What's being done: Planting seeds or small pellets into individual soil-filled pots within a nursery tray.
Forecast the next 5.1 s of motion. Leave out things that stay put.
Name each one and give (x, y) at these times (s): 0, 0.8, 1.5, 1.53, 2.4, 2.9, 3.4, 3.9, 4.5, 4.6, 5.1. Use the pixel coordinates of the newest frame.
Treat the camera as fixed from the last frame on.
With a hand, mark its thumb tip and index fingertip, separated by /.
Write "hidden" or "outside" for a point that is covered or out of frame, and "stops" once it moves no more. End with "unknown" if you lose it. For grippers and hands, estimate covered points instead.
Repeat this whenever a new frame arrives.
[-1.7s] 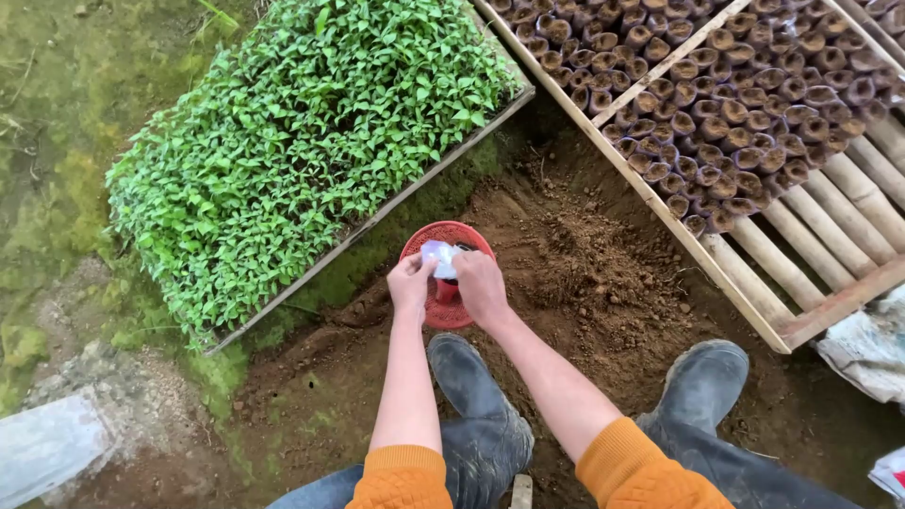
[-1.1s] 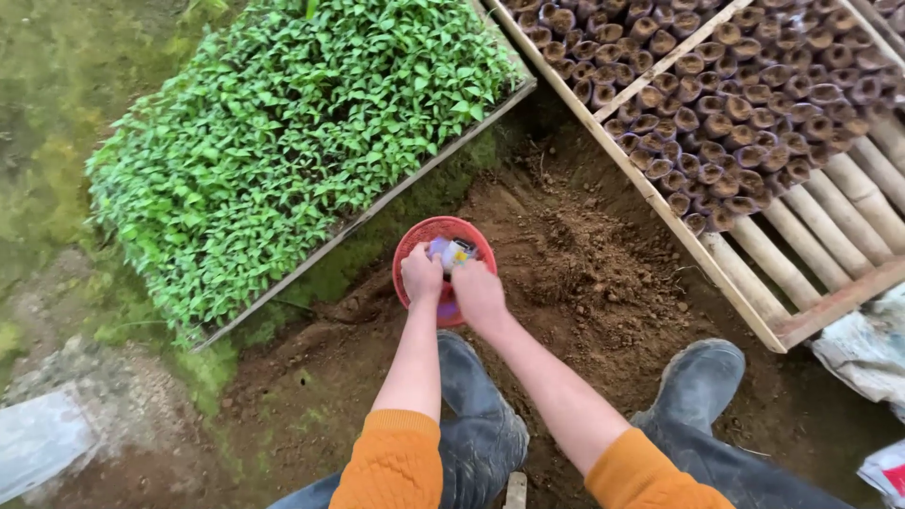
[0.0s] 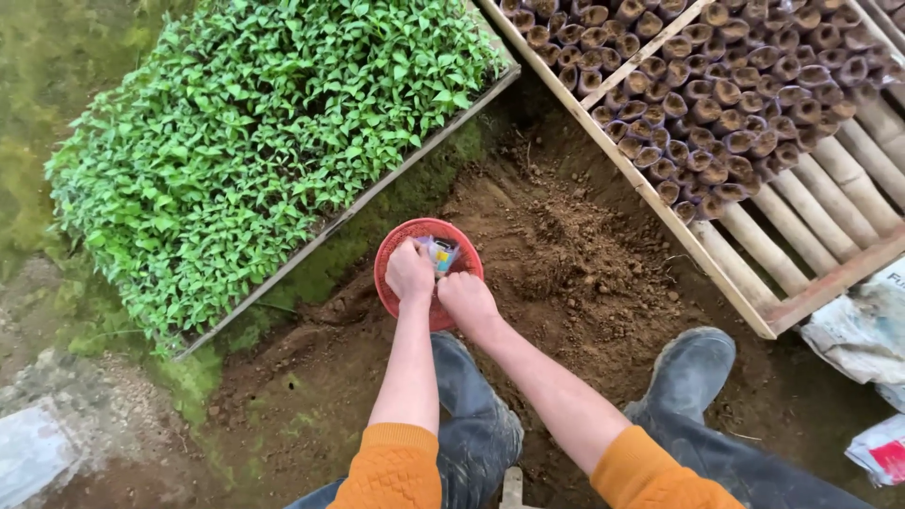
pack of small plastic bags with colorful label: (440, 254) (453, 261) (460, 257) (461, 257) (454, 254) stops
small purple-tinted plastic seedling bag: hidden hidden (477, 246) (477, 246) (548, 265) (568, 282) (570, 276) (573, 273) (592, 274) stops
left hand: (417, 244)/(423, 252) (455, 245)/(445, 239) (449, 230)/(452, 233) (456, 229)/(460, 234) (447, 257)/(438, 242) (445, 231)/(443, 230) (512, 221)/(515, 225) (585, 264)/(586, 265) (601, 267)/(599, 264) (597, 263)/(595, 255) (591, 264)/(589, 268)
right hand: (450, 288)/(448, 291) (463, 274)/(462, 277) (476, 244)/(476, 249) (482, 242)/(480, 246) (564, 255)/(549, 261) (586, 273)/(571, 280) (590, 272)/(576, 274) (615, 264)/(583, 273) (596, 273)/(594, 269) stops

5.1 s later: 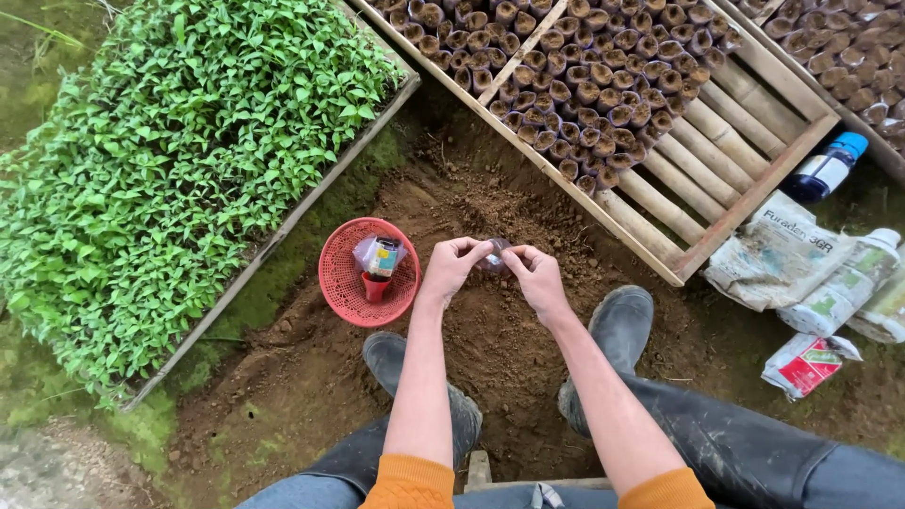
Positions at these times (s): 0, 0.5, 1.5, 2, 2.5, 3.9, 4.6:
small purple-tinted plastic seedling bag: (495, 253) (504, 253) (504, 239) (503, 258) (499, 252) (506, 235) (501, 250)
left hand: (493, 243)/(494, 248) (499, 250)/(505, 253) (494, 243)/(494, 245) (499, 245)/(499, 244) (500, 254)/(484, 214) (496, 233)/(473, 214) (503, 254)/(497, 226)
right hand: (504, 252)/(499, 252) (517, 244)/(511, 247) (507, 249)/(508, 249) (510, 250)/(509, 241) (510, 242)/(509, 239) (500, 247)/(520, 218) (523, 263)/(522, 244)

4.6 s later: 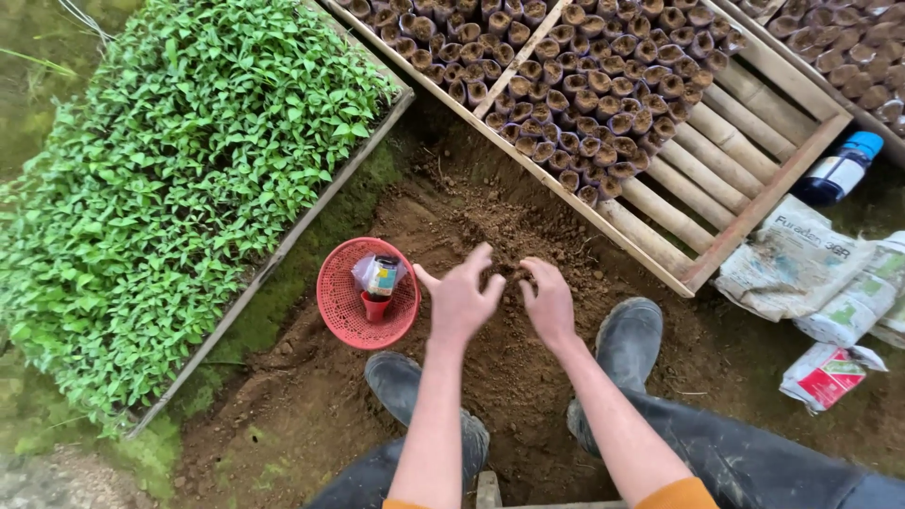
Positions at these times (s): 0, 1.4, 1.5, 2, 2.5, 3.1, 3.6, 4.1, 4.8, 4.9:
small purple-tinted plastic seedling bag: (498, 271) (482, 271) (482, 269) (477, 273) (482, 272) (477, 274) (468, 278) stops
left hand: (499, 276)/(493, 247) (518, 310)/(500, 297) (515, 305)/(498, 291) (516, 309)/(499, 301) (523, 306)/(501, 298) (519, 307)/(501, 300) (509, 317)/(491, 303) (511, 309)/(495, 295) (510, 310)/(492, 298) (507, 311)/(489, 302)
right hand: (522, 281)/(520, 262) (492, 257)/(491, 252) (489, 276)/(480, 261) (488, 244)/(493, 239) (496, 251)/(498, 253) (519, 242)/(514, 242) (486, 259)/(479, 255) (498, 274)/(489, 265) stops

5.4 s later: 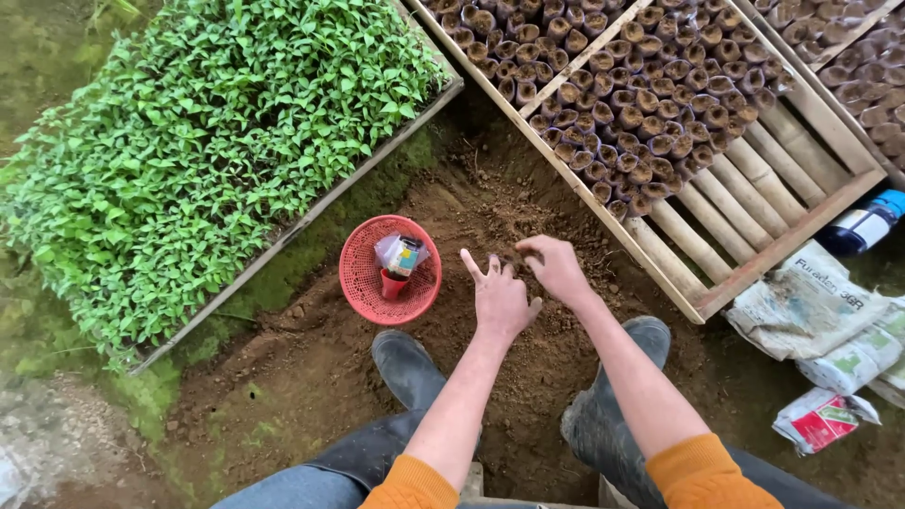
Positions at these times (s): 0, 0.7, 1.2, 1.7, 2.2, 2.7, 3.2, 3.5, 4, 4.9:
left hand: (539, 303)/(515, 284) (537, 305)/(517, 279) (532, 306)/(513, 284) (522, 307)/(510, 289) (527, 303)/(512, 281) (522, 301)/(509, 282) (522, 294)/(510, 278) (524, 297)/(509, 283) (521, 311)/(506, 296) (519, 311)/(506, 294)
right hand: (526, 262)/(515, 250) (528, 258)/(518, 248) (508, 258)/(506, 251) (522, 273)/(516, 271) (527, 252)/(519, 240) (522, 258)/(518, 257) (528, 278)/(516, 267) (521, 256)/(520, 251) (511, 247)/(505, 241) (519, 259)/(510, 255)

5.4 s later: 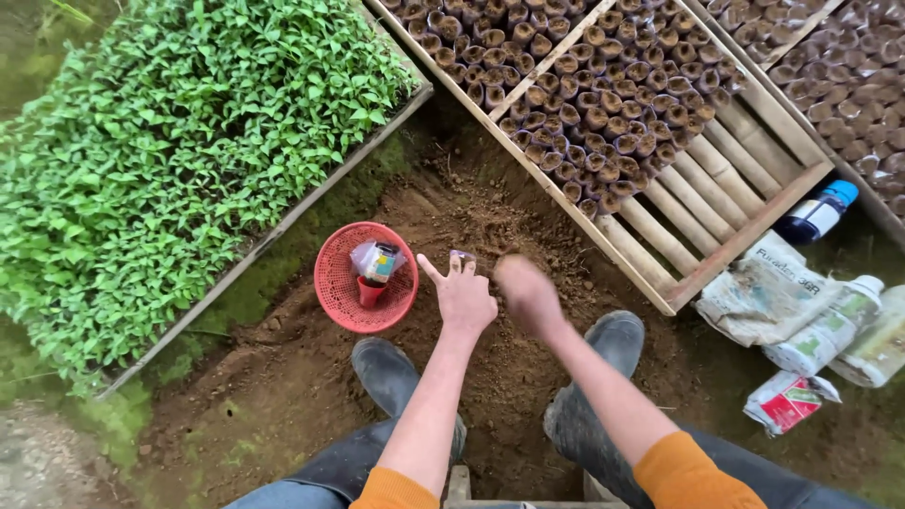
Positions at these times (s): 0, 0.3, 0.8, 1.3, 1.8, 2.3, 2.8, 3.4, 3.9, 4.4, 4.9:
small purple-tinted plastic seedling bag: (462, 259) (461, 251) (467, 258) (476, 262) (475, 262) (480, 260) (479, 260) (484, 258) (481, 263) (476, 263) (483, 257)
left hand: (486, 298)/(483, 286) (488, 292)/(482, 282) (490, 299)/(485, 288) (504, 300)/(493, 284) (496, 302)/(487, 287) (503, 302)/(494, 284) (503, 299)/(496, 283) (502, 292)/(501, 272) (495, 306)/(489, 290) (493, 304)/(489, 290) (508, 291)/(502, 268)
right hand: (499, 276)/(494, 272) (478, 321)/(475, 314) (503, 280)/(497, 264) (484, 269)/(480, 259) (503, 252)/(494, 253) (503, 263)/(494, 261) (503, 259)/(495, 251) (500, 262)/(489, 254) (502, 256)/(497, 255) (505, 266)/(496, 258) (492, 258)/(491, 239)

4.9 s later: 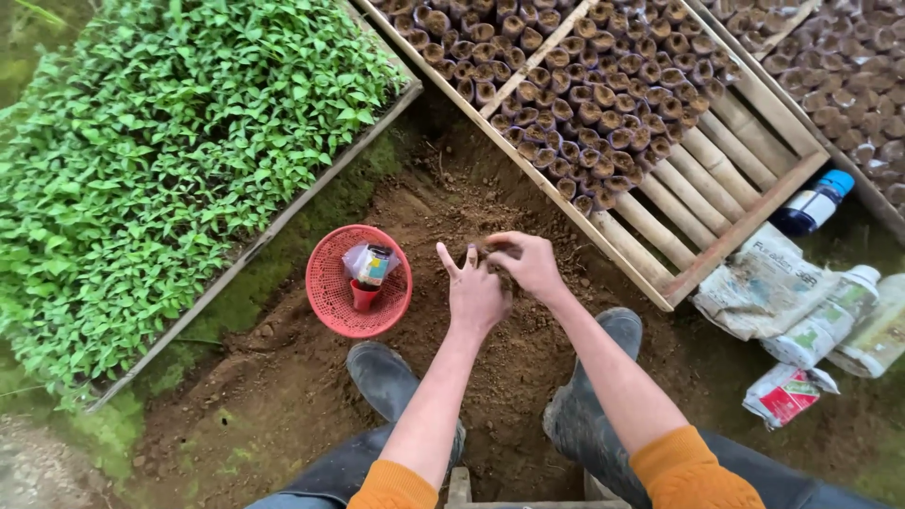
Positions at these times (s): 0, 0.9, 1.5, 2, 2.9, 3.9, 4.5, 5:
left hand: (504, 291)/(497, 268) (502, 299)/(499, 262) (503, 290)/(501, 272) (458, 239)/(498, 238) (485, 237)/(497, 252) (478, 242)/(502, 262) (457, 239)/(478, 254) (455, 240)/(480, 254)
right hand: (487, 258)/(485, 239) (478, 259)/(474, 244) (486, 255)/(478, 252) (500, 259)/(494, 250) (492, 258)/(488, 251) (502, 270)/(491, 269) (511, 275)/(498, 256) (500, 259)/(492, 257)

